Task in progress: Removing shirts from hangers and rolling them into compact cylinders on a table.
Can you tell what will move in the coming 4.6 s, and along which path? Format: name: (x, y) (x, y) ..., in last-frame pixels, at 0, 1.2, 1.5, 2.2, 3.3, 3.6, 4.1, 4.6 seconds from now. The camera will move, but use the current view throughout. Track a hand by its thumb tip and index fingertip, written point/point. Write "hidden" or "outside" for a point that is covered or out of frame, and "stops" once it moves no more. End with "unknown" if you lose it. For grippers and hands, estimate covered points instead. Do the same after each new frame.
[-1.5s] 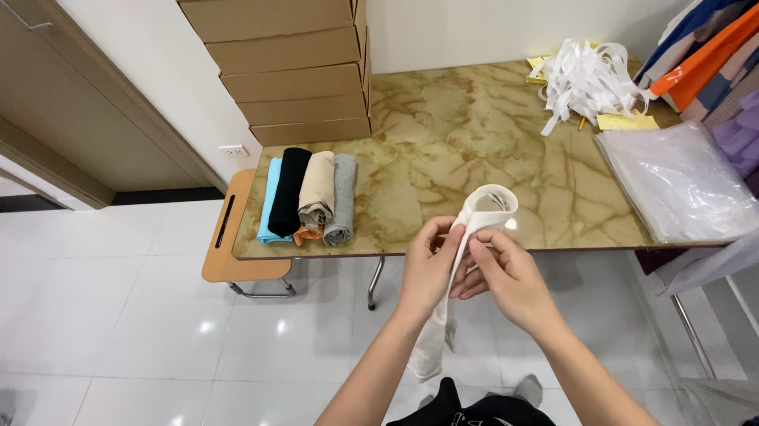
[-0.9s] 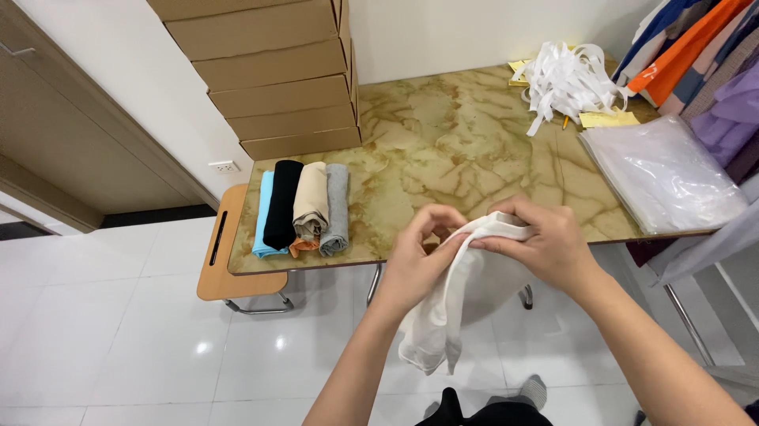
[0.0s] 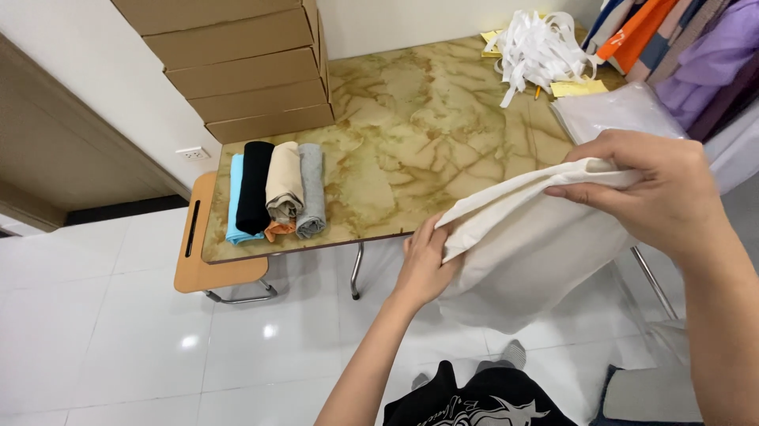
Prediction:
white T-shirt: (540, 246) (472, 221) (441, 193) (448, 111) (429, 121) (429, 121) (428, 132) (432, 112)
left hand: (461, 254)/(455, 223) (368, 216)/(373, 213) (341, 183)/(347, 178) (369, 102)/(370, 96) (377, 126)/(362, 117) (382, 137)/(378, 127) (391, 150)/(376, 135) (415, 132)/(423, 111)
right hand: (553, 188)/(566, 169) (535, 168)/(554, 155) (497, 121)/(513, 103) (464, 30)/(480, 25) (391, 145)/(380, 124) (393, 141)/(384, 128) (395, 112)/(389, 102) (413, 70)/(408, 90)

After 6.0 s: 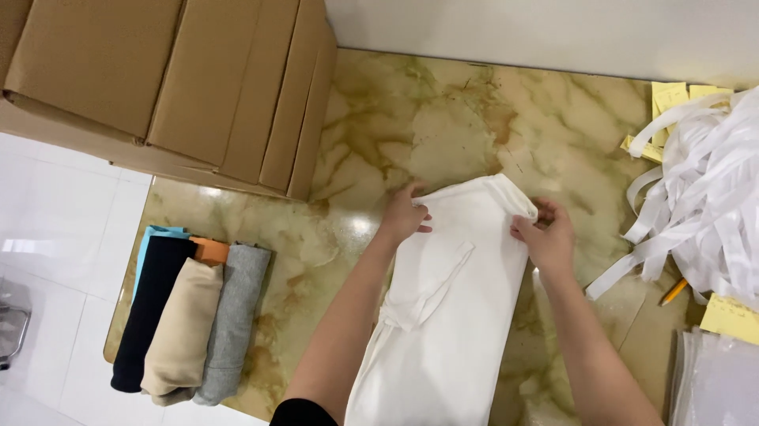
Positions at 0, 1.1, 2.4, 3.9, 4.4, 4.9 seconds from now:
white T-shirt: (451, 302) (436, 325) (430, 369) (416, 381) (405, 412) (416, 388)
left hand: (422, 209)/(422, 186) (411, 232)/(414, 229) (401, 295)/(412, 268) (378, 313)/(384, 296) (363, 373)/(367, 369) (382, 333)/(391, 300)
right hand: (517, 218)/(537, 203) (511, 266)/(513, 262) (484, 324)/(490, 299) (470, 336)/(477, 315) (454, 394)/(465, 370) (462, 344)/(466, 324)

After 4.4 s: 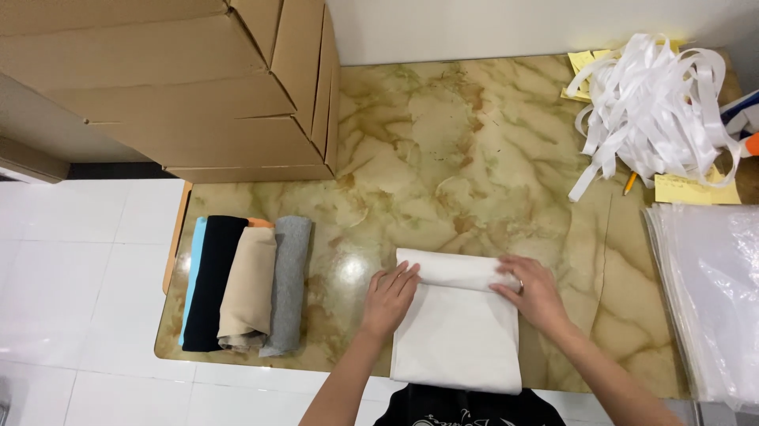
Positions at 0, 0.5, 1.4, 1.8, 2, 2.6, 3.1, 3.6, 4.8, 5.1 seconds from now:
white T-shirt: (457, 310) (459, 304) (461, 312) (461, 319) (464, 318) (467, 311) (449, 289) (474, 289) (257, 259) (172, 267)
left hand: (416, 283)/(418, 277) (420, 264)/(422, 234) (432, 282)/(445, 241) (448, 302)/(449, 268) (444, 303)/(446, 271) (429, 313)/(426, 297) (426, 307)/(407, 277) (448, 328)/(433, 287) (231, 325)/(198, 306) (141, 340)/(124, 325)
right hand: (492, 289)/(496, 267) (488, 259)/(486, 242) (487, 282)/(488, 256) (482, 299)/(492, 281) (488, 305)/(497, 276) (491, 308)/(505, 293) (489, 288)/(488, 266) (496, 300)/(510, 266) (290, 206)/(299, 187) (196, 211)/(201, 189)

